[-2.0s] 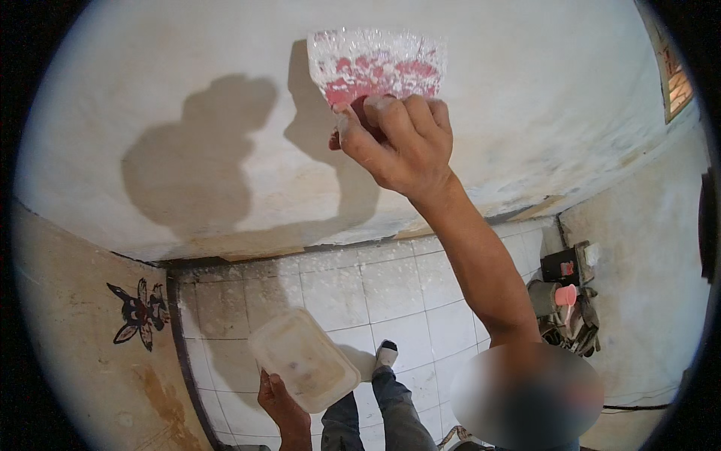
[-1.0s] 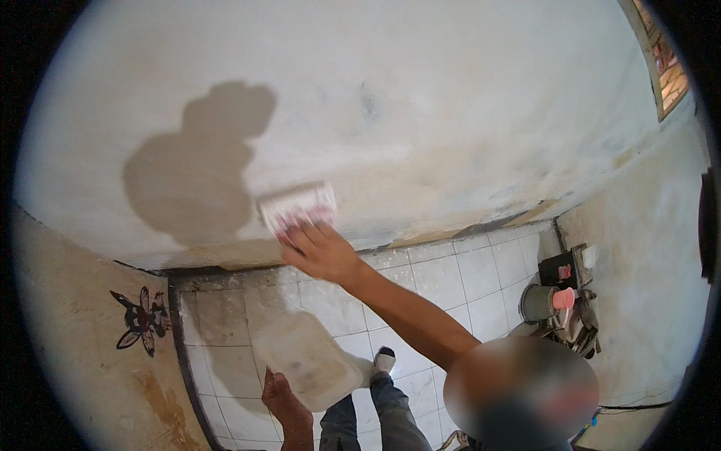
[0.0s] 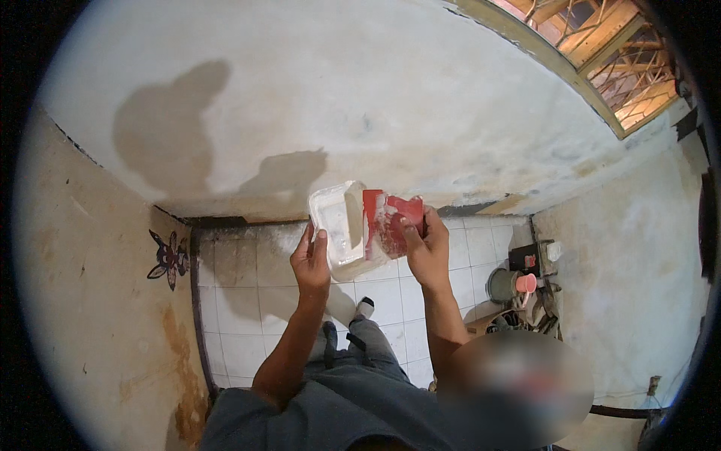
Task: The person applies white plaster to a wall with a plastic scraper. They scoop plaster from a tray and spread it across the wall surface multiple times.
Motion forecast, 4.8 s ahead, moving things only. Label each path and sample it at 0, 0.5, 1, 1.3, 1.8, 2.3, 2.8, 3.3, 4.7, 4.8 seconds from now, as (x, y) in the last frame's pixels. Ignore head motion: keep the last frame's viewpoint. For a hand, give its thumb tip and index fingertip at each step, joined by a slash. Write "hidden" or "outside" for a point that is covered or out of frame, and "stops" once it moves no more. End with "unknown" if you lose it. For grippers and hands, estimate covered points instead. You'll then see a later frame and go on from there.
red plastic scraper: (391, 222) (384, 215) (389, 228) (379, 234) (377, 225) (370, 227) (372, 219) (380, 174) (359, 144) (361, 131)
white plastic plaster tray: (347, 230) (350, 229) (348, 217) (350, 217) (353, 221) (366, 226) (367, 230) (330, 200) (277, 250) (277, 250)
left hand: (322, 232)/(317, 219) (327, 231)/(319, 214) (333, 221)/(325, 207) (336, 218)/(325, 205) (335, 217)/(331, 206) (349, 220)/(339, 208) (349, 221)/(341, 207) (306, 200)/(299, 192) (252, 254)/(253, 247) (253, 254)/(252, 246)
right hand: (408, 221)/(407, 211) (401, 215)/(405, 206) (401, 228)/(404, 221) (392, 230)/(400, 218) (392, 220)/(393, 214) (384, 222)/(383, 217) (386, 213)/(384, 208) (395, 182)/(392, 177) (369, 144)/(366, 143) (377, 130)/(374, 129)

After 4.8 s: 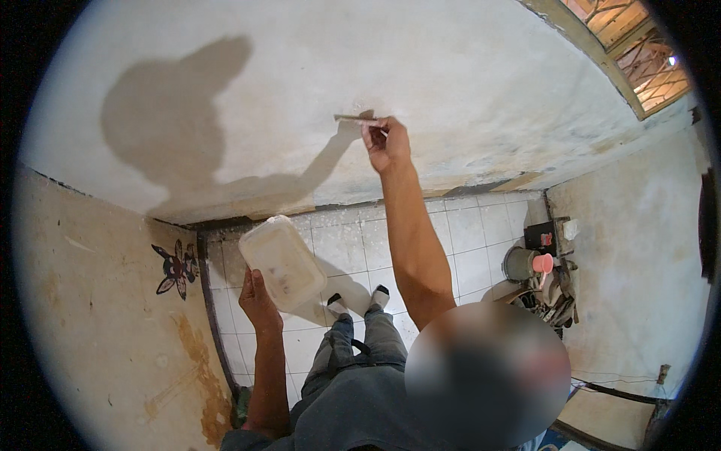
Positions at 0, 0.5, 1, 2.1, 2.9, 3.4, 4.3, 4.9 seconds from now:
red plastic scraper: (363, 121) (429, 151) (366, 136) (430, 119) (378, 125) (420, 140) (371, 133) (400, 109)
white plastic plaster tray: (282, 264) (290, 265) (312, 263) (329, 257) (311, 261) (307, 258) (302, 261) (309, 260)
left hand: (256, 272)/(255, 261) (264, 273)/(262, 262) (291, 269)/(288, 259) (308, 265)/(305, 259) (290, 266)/(291, 259) (283, 263)/(285, 256) (279, 265)/(282, 257) (286, 267)/(288, 258)
right hand: (382, 118)/(377, 117) (434, 149)/(431, 142) (354, 158)/(354, 149) (412, 127)/(417, 114) (365, 146)/(361, 138) (406, 146)/(423, 135) (368, 148)/(365, 137) (398, 113)/(397, 107)

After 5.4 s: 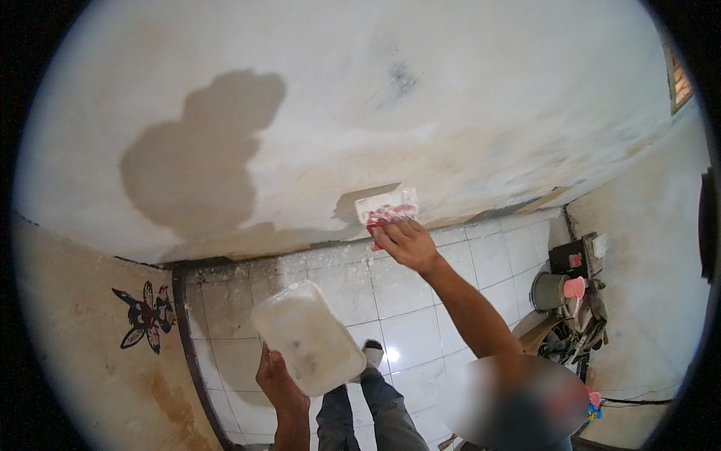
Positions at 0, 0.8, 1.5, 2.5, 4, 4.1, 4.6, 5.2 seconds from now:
red plastic scraper: (388, 212) (408, 264) (398, 255) (423, 247) (413, 250) (411, 244) (425, 212) (419, 89)
white plastic plaster tray: (308, 338) (354, 266) (389, 265) (405, 255) (409, 257) (408, 256) (364, 256) (327, 265)
left hand: (272, 351)/(275, 333) (329, 278)/(319, 258) (364, 272)/(351, 250) (377, 265)/(365, 244) (394, 258)/(377, 240) (393, 258)/(377, 239) (337, 261)/(328, 249) (295, 273)/(289, 256)
right hand: (386, 241)/(378, 231) (425, 258)/(422, 249) (415, 249)/(411, 239) (434, 238)/(426, 232) (426, 241)/(420, 242) (427, 239)/(421, 240) (449, 207)/(438, 200) (473, 75)/(464, 75)

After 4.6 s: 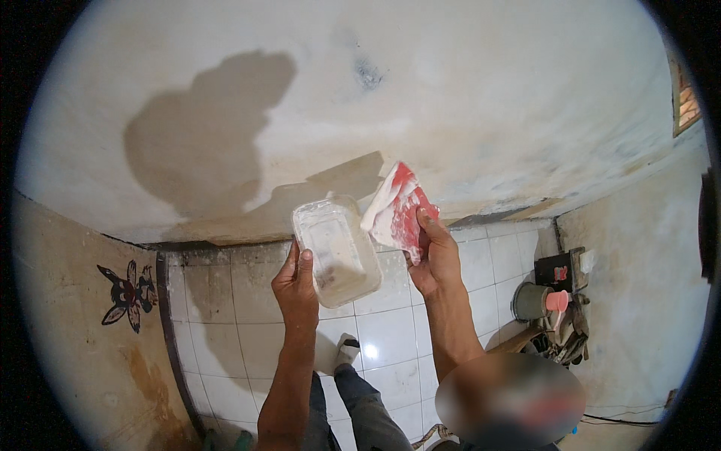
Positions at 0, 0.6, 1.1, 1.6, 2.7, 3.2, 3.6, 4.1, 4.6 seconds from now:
red plastic scraper: (400, 211) (396, 85) (382, 181) (507, 45) (460, 147) (299, 166) (410, 128) (407, 164) (332, 193)
white plastic plaster tray: (337, 250) (298, 255) (262, 299) (261, 305) (254, 313) (253, 315) (247, 317) stops
left hand: (308, 253)/(302, 240) (264, 261)/(262, 243) (226, 305)/(229, 285) (225, 309)/(227, 286) (220, 317)/(225, 302) (218, 319)/(225, 305) (215, 320)/(219, 307) stops
right hand: (424, 208)/(415, 200) (454, 74)/(445, 74) (417, 178)/(404, 161) (536, 62)/(524, 51) (456, 154)/(462, 153) (291, 200)/(289, 174) (372, 142)/(384, 114) (400, 162)/(416, 159) (320, 208)/(324, 182)

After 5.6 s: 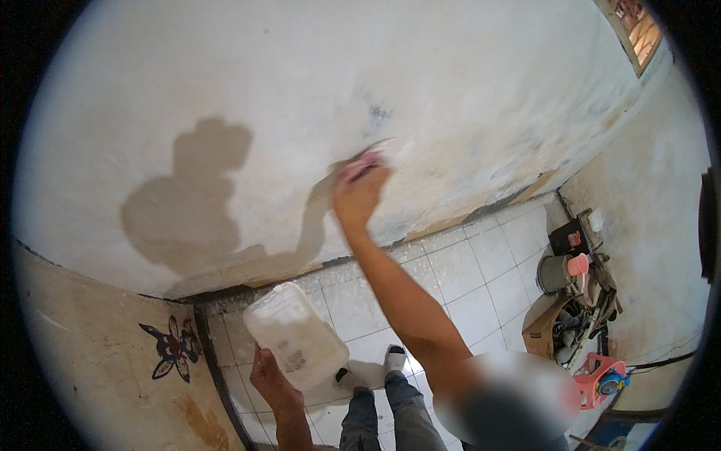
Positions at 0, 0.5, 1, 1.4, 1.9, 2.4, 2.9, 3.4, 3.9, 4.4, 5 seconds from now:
red plastic scraper: (370, 161) (446, 166) (317, 237) (379, 181) (378, 182) (420, 343) (590, 268) (619, 237) (626, 219) (614, 168) (606, 163)
white plastic plaster tray: (295, 336) (288, 341) (285, 346) (291, 345) (303, 334) (341, 323) (484, 262) (585, 231) (613, 207) (604, 156) (600, 154)
left hand: (268, 348)/(269, 333) (259, 356)/(263, 343) (258, 361)/(260, 348) (260, 361)/(261, 348) (268, 351)/(269, 337) (302, 332)/(305, 315) (455, 264)/(438, 249) (580, 226)/(565, 211) (610, 197)/(599, 186) (600, 147)/(590, 140) (595, 145)/(587, 139)
right hand: (360, 174)/(377, 167) (427, 180)/(440, 168) (323, 254)/(319, 232) (378, 203)/(379, 191) (365, 205)/(367, 193) (423, 347)/(430, 338) (605, 283)/(603, 269) (628, 233)/(626, 223) (634, 220)/(633, 215) (622, 173)/(622, 171) (613, 165)/(612, 166)

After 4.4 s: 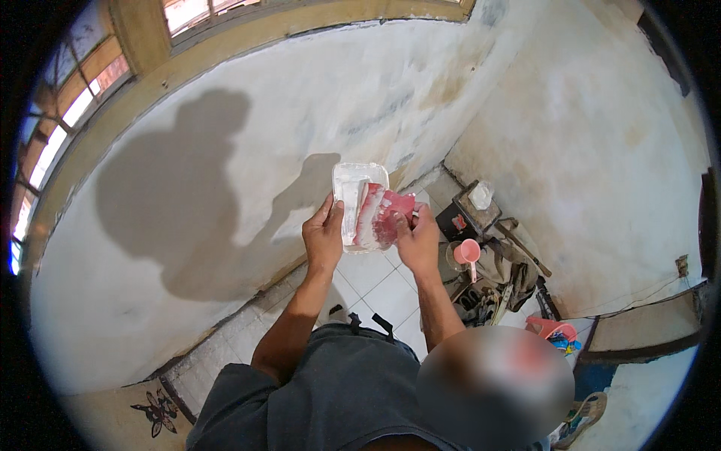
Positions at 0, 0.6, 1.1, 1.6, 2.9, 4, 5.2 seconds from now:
red plastic scraper: (383, 215) (397, 191) (397, 182) (420, 131) (420, 84) (447, 71) (473, 269)
white plastic plaster tray: (359, 207) (383, 184) (395, 190) (364, 198) (324, 235) (396, 220) (440, 220)
left hand: (341, 205)/(334, 193) (366, 179)/(359, 170) (381, 185)/(369, 178) (347, 202)/(336, 198) (306, 243)/(296, 237) (380, 229)/(367, 225) (425, 211)/(421, 208)
right hand: (399, 216)/(404, 210) (410, 190)/(413, 187) (404, 178)/(404, 177) (430, 134)/(429, 133) (427, 81)/(427, 73) (440, 84)/(441, 81) (472, 272)/(475, 264)

